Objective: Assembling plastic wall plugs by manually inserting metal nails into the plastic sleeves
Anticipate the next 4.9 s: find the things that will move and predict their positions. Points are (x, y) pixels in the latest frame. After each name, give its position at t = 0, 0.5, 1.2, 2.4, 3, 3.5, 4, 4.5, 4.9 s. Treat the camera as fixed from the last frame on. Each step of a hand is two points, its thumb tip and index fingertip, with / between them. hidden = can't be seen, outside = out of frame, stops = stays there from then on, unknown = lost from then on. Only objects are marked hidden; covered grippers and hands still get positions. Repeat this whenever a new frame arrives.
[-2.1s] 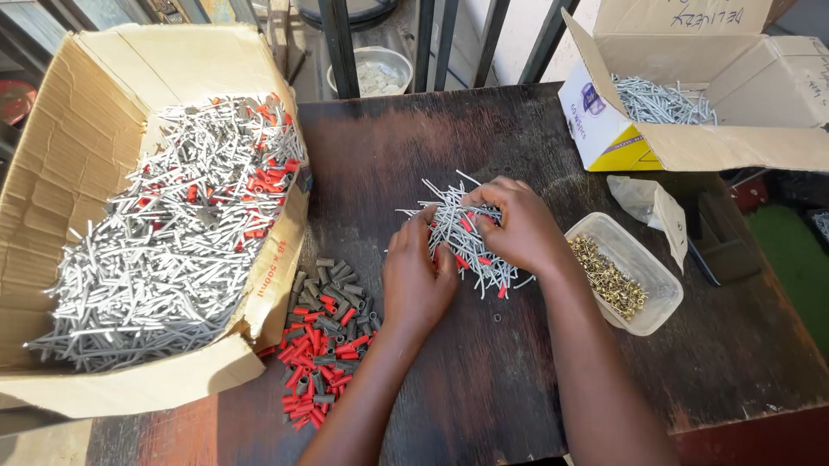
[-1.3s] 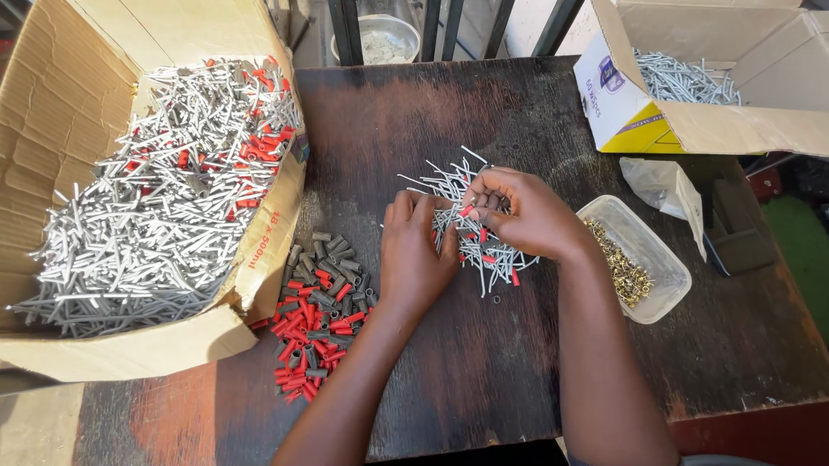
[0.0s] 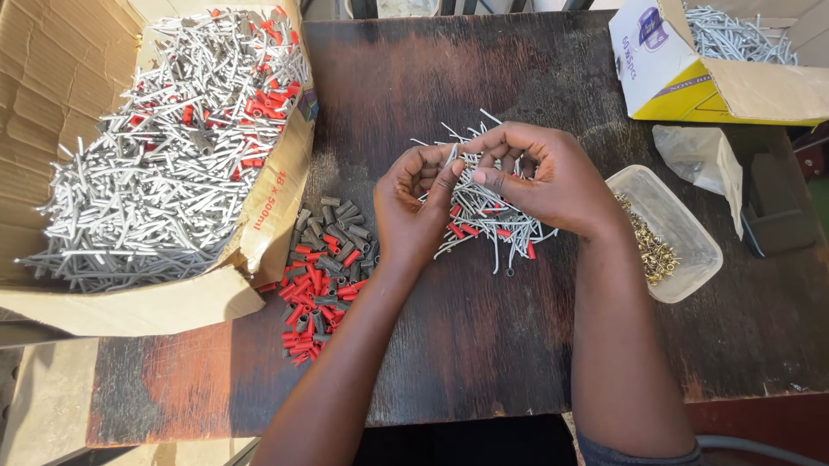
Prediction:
bunch of thin grey sticks: (447, 163) (431, 160) (419, 173) (468, 177) (442, 186) (436, 178) (446, 189) (461, 220) (425, 191)
left hand: (460, 161)/(459, 150) (422, 149)/(431, 139) (418, 159)/(434, 165) (473, 190)/(464, 181) (444, 171)/(456, 173) (434, 180)/(438, 162) (440, 170)/(459, 166) (481, 183)/(464, 216) (428, 156)/(434, 174)
right hand: (476, 177)/(469, 159) (468, 178)/(470, 178) (568, 151)/(557, 148) (501, 184)/(497, 178) (510, 157)/(514, 139) (447, 185)/(452, 170) (450, 407)/(455, 373) (480, 183)/(455, 144) (471, 374)/(467, 357)

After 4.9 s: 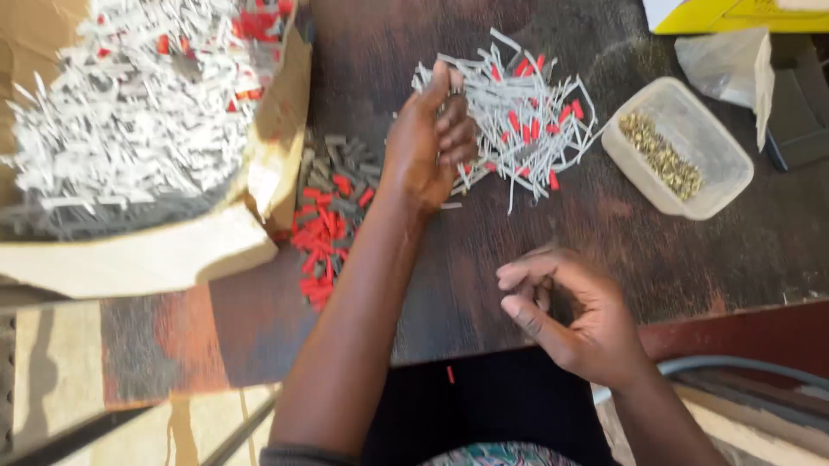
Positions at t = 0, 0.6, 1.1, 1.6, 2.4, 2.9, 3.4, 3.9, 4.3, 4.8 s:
bunch of thin grey sticks: (447, 106) (307, 303) (272, 354) (413, 295) hidden hidden hidden hidden hidden hidden
red plastic sleeve: (451, 374) (450, 371) (398, 391) hidden hidden hidden hidden hidden hidden hidden
left hand: (450, 63)/(457, 85) (283, 254)/(313, 272) (210, 331)/(270, 330) (375, 245)/(416, 273) outside (496, 107)/(501, 80) (425, 109)/(440, 41) (448, 144)/(435, 103) (445, 126)/(429, 72) (447, 127)/(460, 83)
right hand: (511, 293)/(505, 278) (460, 383)/(458, 368) (407, 405)/(403, 377) (562, 258)/(552, 236) (659, 262)/(644, 249) (639, 208)/(621, 183) (489, 80)/(478, 64) (493, 90)/(493, 85) (491, 106)/(486, 80) (475, 128)/(480, 109)

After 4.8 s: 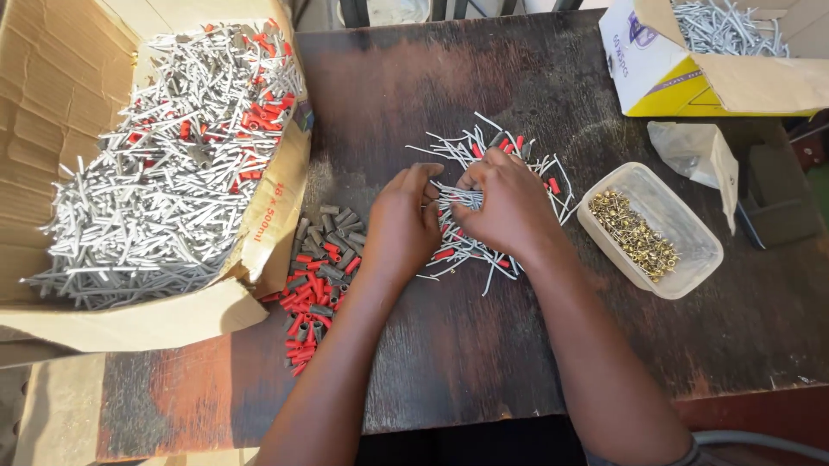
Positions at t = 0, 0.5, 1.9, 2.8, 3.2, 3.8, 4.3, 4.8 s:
bunch of thin grey sticks: (456, 197) (512, 163) (397, 180) (410, 185) (421, 198) (435, 197) stops
red plastic sleeve: hidden hidden hidden hidden hidden hidden (457, 204) (474, 172)
left hand: (430, 209)/(441, 172) (438, 181)/(426, 145) (403, 165)/(417, 172) (415, 168)/(425, 173) (424, 173)/(433, 170) (385, 165)/(443, 164) (419, 164)/(453, 166) (429, 177)/(444, 163)
right hand: (457, 210)/(462, 192) (492, 174)/(488, 162) (492, 221)/(479, 201) (481, 224)/(467, 199) (491, 197)/(487, 173) (466, 163)/(435, 164) (478, 184)/(459, 182) (479, 180)/(484, 172)

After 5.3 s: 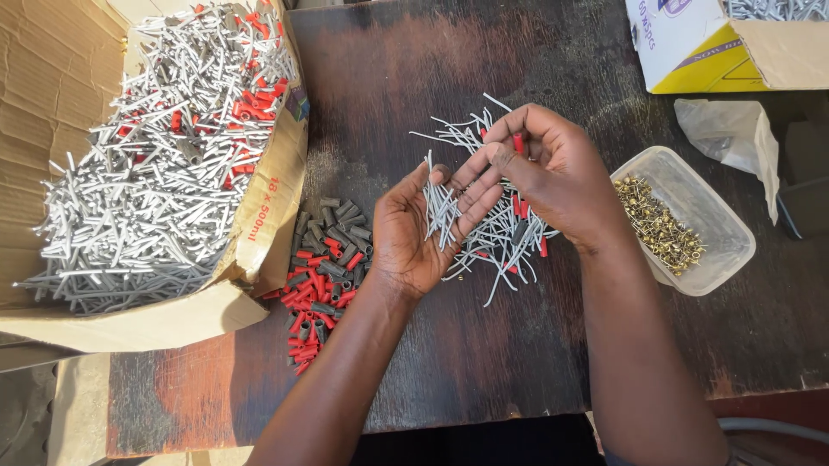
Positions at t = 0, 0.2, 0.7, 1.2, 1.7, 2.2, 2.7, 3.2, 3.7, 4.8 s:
bunch of thin grey sticks: (440, 207) (444, 209) (443, 210) (502, 227) (433, 216) (429, 210) (509, 302) (448, 221) (431, 214) (431, 212)
red plastic sleeve: (519, 144) (514, 171) hidden hidden hidden hidden hidden hidden hidden hidden
handful of red plastic sleeves: hidden hidden hidden hidden hidden hidden (530, 240) (538, 250) (543, 258) (567, 230)
left hand: (430, 163)/(441, 179) (431, 167)/(442, 178) (429, 165)/(443, 177) (465, 184)/(474, 205) (417, 178)/(432, 174) (422, 169)/(436, 183) (549, 240)/(543, 261) (446, 176)/(461, 192) (420, 169)/(440, 178) (426, 171)/(442, 178)
right hand: (495, 147)/(491, 144) (487, 192)/(459, 184) (470, 199)/(467, 199) (338, 263)/(337, 263) (695, 213)/(693, 201) (509, 245)/(502, 233) (541, 246)/(537, 230) (511, 195)/(504, 176) (543, 266)/(548, 257) (582, 236)/(578, 215)

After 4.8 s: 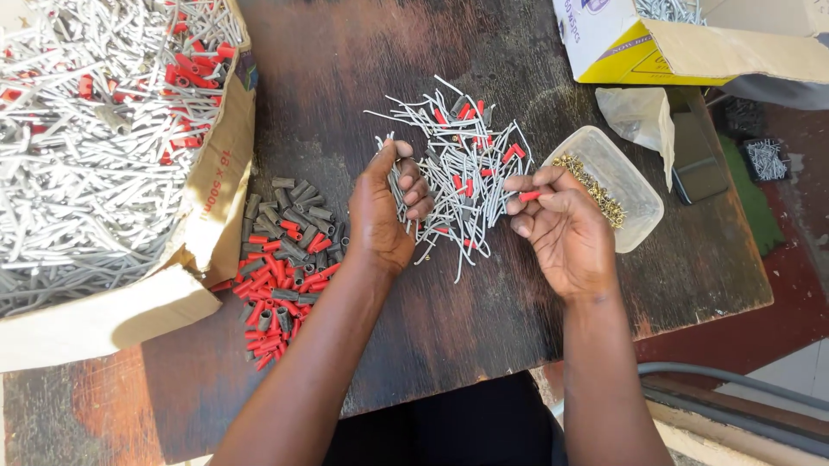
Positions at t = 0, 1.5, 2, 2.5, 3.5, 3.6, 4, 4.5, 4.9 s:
bunch of thin grey sticks: (398, 185) (392, 182) (388, 182) (432, 195) (379, 161) (371, 160) (359, 158) stops
handful of red plastic sleeves: (528, 195) (498, 184) (489, 192) (459, 167) hidden hidden hidden hidden hidden
red plastic sleeve: (469, 243) (469, 243) (469, 243) (469, 243) (469, 243) (469, 243) (470, 243) (487, 241) (501, 230)
left hand: (391, 143)/(408, 151) (384, 136)/(401, 146) (381, 135)/(397, 144) (430, 153)/(442, 165) (375, 129)/(393, 136) (363, 125)/(382, 131) (350, 121)/(368, 126) stops
right hand: (542, 200)/(537, 181) (499, 168)/(499, 161) (454, 199)/(455, 179) (484, 165)/(454, 130) (487, 257)/(486, 248) (471, 264)/(475, 243) (474, 249)/(473, 243) (479, 250)/(474, 237) (530, 223)/(514, 213)

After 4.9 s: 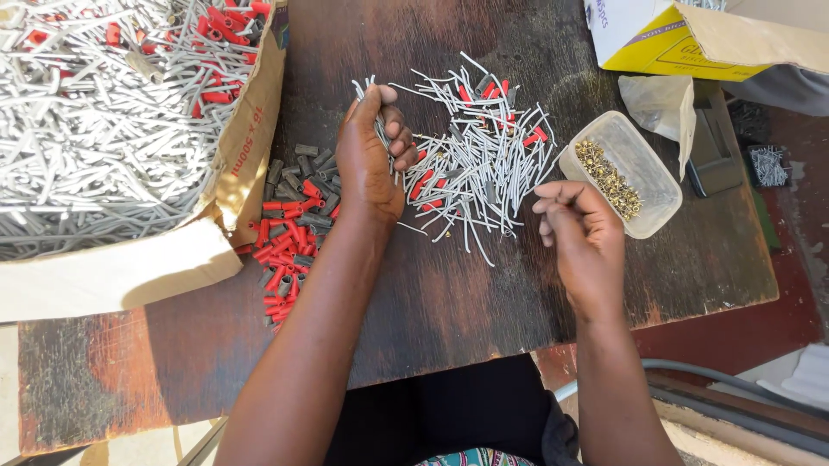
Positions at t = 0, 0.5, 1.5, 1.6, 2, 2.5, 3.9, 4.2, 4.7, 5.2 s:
bunch of thin grey sticks: (382, 129) (380, 131) (391, 133) (389, 131) (380, 128) (504, 191) (374, 132) (379, 139) stops
red plastic sleeve: (519, 215) (539, 203) (531, 187) (530, 186) (526, 179) hidden hidden hidden hidden hidden
dark grey plastic sleeve: (491, 192) (488, 186) (480, 173) (479, 168) (525, 151) hidden hidden hidden hidden hidden
left hand: (374, 90)/(390, 99) (373, 90)/(391, 97) (385, 94)/(403, 101) (385, 94)/(403, 100) (371, 88)/(388, 95) (514, 160)/(529, 172) (370, 86)/(383, 90) (378, 95)/(391, 100) stops
right hand: (554, 206)/(539, 195) (505, 190)/(506, 185) (467, 179)/(475, 161) (474, 179)/(484, 161) (537, 159)/(522, 138) (321, 187)/(298, 192) (671, 160)/(673, 160) (523, 250)/(523, 243) (521, 229)/(528, 223) (473, 225)/(464, 200)

